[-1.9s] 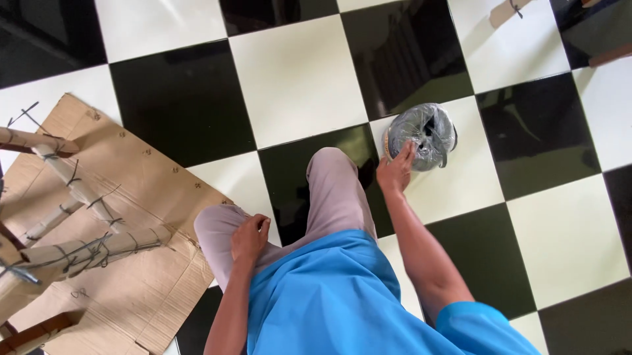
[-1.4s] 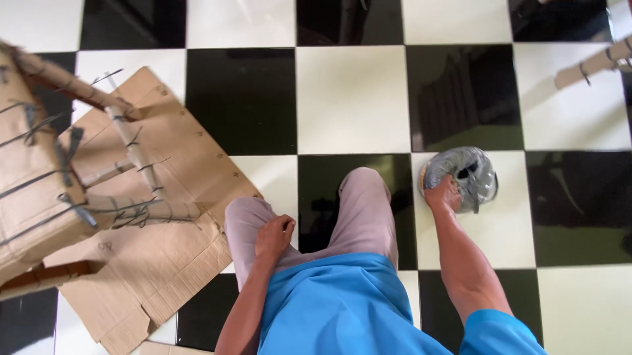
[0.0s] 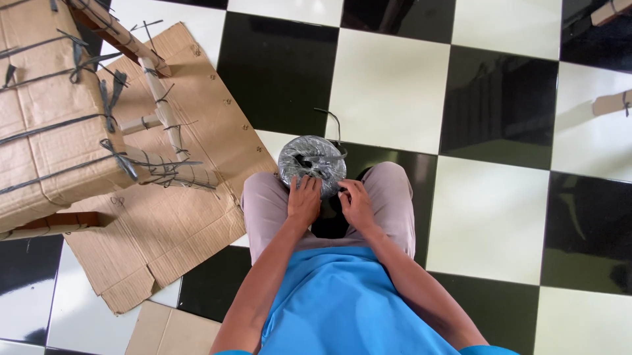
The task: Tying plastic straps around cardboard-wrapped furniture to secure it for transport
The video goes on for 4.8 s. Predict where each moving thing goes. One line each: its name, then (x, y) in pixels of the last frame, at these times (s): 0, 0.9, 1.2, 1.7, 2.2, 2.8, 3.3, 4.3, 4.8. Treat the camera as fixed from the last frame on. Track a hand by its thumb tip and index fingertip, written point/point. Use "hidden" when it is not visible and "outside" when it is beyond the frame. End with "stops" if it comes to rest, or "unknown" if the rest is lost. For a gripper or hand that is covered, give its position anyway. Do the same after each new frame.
roll of grey plastic twine: (312, 165) (311, 167) (278, 134) stops
scissors with black and teal handles: hidden hidden hidden hidden hidden (433, 233) (418, 223) (401, 211) (359, 127)
length of grey plastic strap: (337, 125) (337, 125) (357, 175) (367, 169) (341, 191) (297, 189) (306, 216) (311, 215) (296, 213)
left hand: (318, 199)/(318, 180) (332, 174)/(328, 170) (343, 195)/(343, 193) (351, 190)/(354, 182) (341, 154)/(354, 156) (270, 156)/(280, 147) (295, 181)/(306, 175) (295, 186)/(305, 178) (276, 183)/(283, 175)
right hand: (342, 192)/(340, 182) (350, 189)/(353, 181) (357, 178)/(348, 176) (373, 179)/(363, 180) (358, 208)/(354, 216) (342, 207)/(340, 209) (403, 193)/(402, 188) (404, 223)/(408, 222) (358, 152)/(366, 145)

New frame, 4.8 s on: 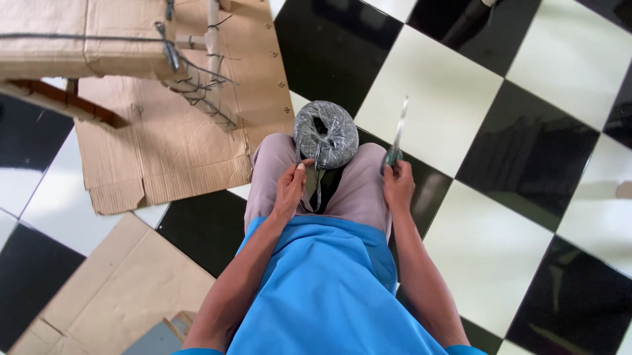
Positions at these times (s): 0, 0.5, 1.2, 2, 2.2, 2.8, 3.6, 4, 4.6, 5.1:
scissors with black and teal handles: (397, 143) (316, 133) (280, 111) (166, 165) stops
length of grey plastic strap: (310, 202) (287, 188) (235, 190) (182, 174) (174, 166) (210, 135) (175, 142) (135, 149) (151, 170) (115, 151)
left hand: (302, 166)/(311, 162) (274, 170)/(283, 162) (219, 181)/(220, 171) (144, 170)/(151, 162) (116, 164)/(123, 156) (136, 147)/(142, 135) (98, 138)/(112, 139) (4, 173)/(24, 169) (109, 155)/(128, 157) (14, 162)/(22, 158)
right hand: (385, 166)/(394, 162) (324, 150)/(335, 148) (300, 132)/(311, 127) (217, 179)/(211, 180) (220, 160)/(219, 162) (279, 100)/(278, 109) (210, 129)/(215, 135) (261, 115)/(264, 108) (119, 190)/(124, 149) (183, 141)/(188, 146)

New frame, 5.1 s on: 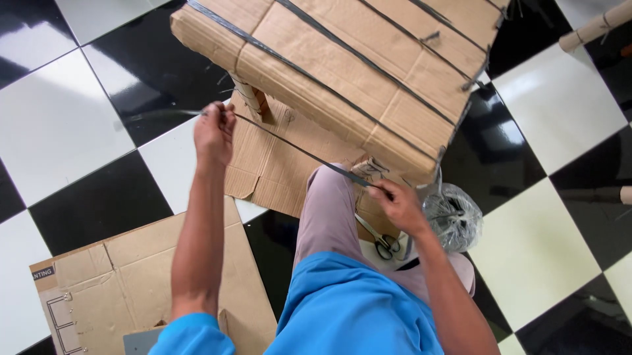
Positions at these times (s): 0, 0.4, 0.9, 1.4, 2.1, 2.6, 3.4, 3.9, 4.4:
length of grey plastic strap: (296, 148) (439, 181) (224, 14) (268, 22) (297, 62) (320, 69) (325, 71) stops
left hand: (211, 105)/(219, 106) outside/(163, 4) (303, 34)/(312, 23) (369, 66)/(383, 58) (418, 134)/(433, 131) (461, 152)/(473, 150) (447, 152)/(449, 155) (448, 155)/(450, 158) (448, 166)/(460, 158)
right hand: (372, 189)/(368, 191) (443, 185)/(438, 189) (452, 184)/(449, 178) (433, 181)/(431, 172) (455, 186)/(453, 180) (451, 188)/(452, 184) (474, 148)/(477, 140) (474, 139)/(478, 134) (454, 163)/(462, 160)

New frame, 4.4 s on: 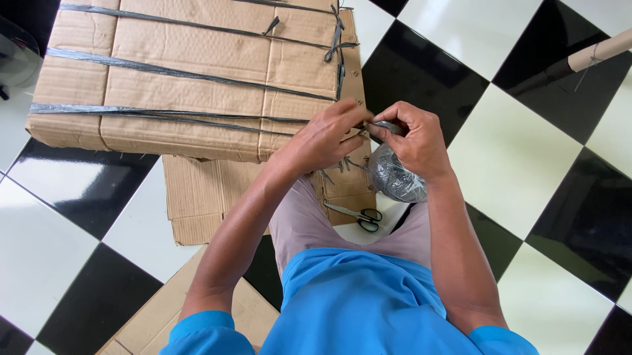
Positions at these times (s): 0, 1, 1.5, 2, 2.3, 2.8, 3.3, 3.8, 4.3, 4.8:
scissors with black and teal handles: (357, 215) (357, 215) (357, 215) (357, 215) (357, 215) (357, 215) (357, 215) (357, 215) (357, 215) (368, 222)
length of grey plastic strap: (202, 114) (197, 120) (203, 120) (204, 120) (209, 125) (217, 129) (226, 136) (310, 197) (272, 202) (257, 210)
left hand: (363, 138)/(370, 125) (342, 134)/(335, 135) (351, 135)/(340, 138) (340, 129)/(346, 129) (365, 134)/(372, 135) (373, 139)/(378, 135) (375, 144)/(387, 138) (432, 216)/(434, 208) (395, 212)/(399, 214) (373, 224)/(377, 226)
right hand: (368, 131)/(374, 125) (349, 125)/(352, 120) (392, 121)/(394, 117) (416, 131)/(413, 130) (403, 145)/(402, 139) (418, 144)/(419, 138) (424, 149)/(423, 149) (443, 216)/(443, 214) (397, 227)/(401, 225) (372, 231)/(371, 215)

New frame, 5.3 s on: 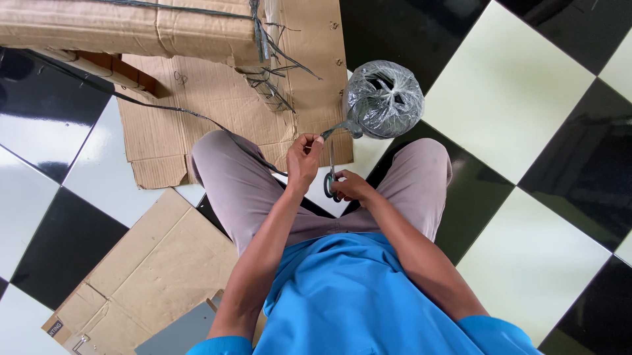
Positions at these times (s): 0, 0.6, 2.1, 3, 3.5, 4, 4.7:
scissors with black and teal handles: (332, 174) (345, 184) (357, 168) (356, 170) (358, 169) (382, 163) (336, 166)
length of grey plastic strap: (193, 113) (208, 109) (217, 107) (215, 112) (196, 130) (194, 136) (186, 149)
left hand: (319, 140)/(322, 141) (320, 130)/(323, 131) (340, 143)/(341, 144) (347, 164)/(364, 137) (347, 156)/(359, 146) (335, 127)/(346, 136) (302, 113)/(314, 126)
right hand: (329, 188)/(335, 178) (343, 206)/(341, 186) (357, 185)/(354, 167) (367, 190)/(354, 174) (371, 189)/(358, 172) (368, 180)/(379, 154) (351, 182)/(347, 169)

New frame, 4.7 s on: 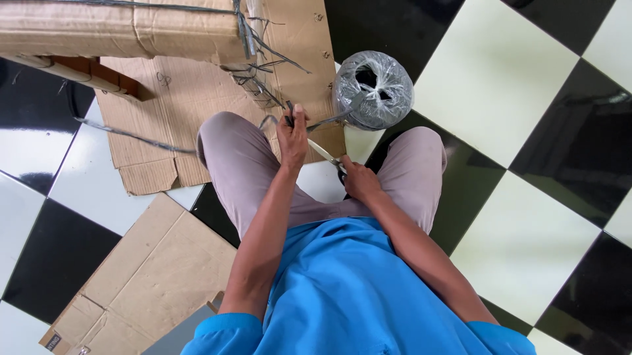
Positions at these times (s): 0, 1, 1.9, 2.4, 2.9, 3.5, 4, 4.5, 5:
length of grey plastic strap: (178, 149) (179, 146) (181, 140) (320, 135) (292, 116) (252, 125) (262, 109) (315, 122) (257, 111)
left hand: (295, 106)/(307, 119) (309, 106)/(323, 117) (334, 101)/(357, 106) (262, 70)/(278, 88) (126, 95)/(146, 108) (91, 162)/(93, 160) (143, 149)/(152, 147) (319, 129)/(316, 124) (141, 136)/(157, 153)
right hand: (347, 175)/(343, 162) (349, 169)/(345, 155) (338, 132)/(329, 131) (321, 157)/(326, 140) (357, 120)/(368, 117) (367, 98)/(377, 101) (348, 71)/(356, 75) (321, 119)/(336, 120) (363, 87)/(373, 100)

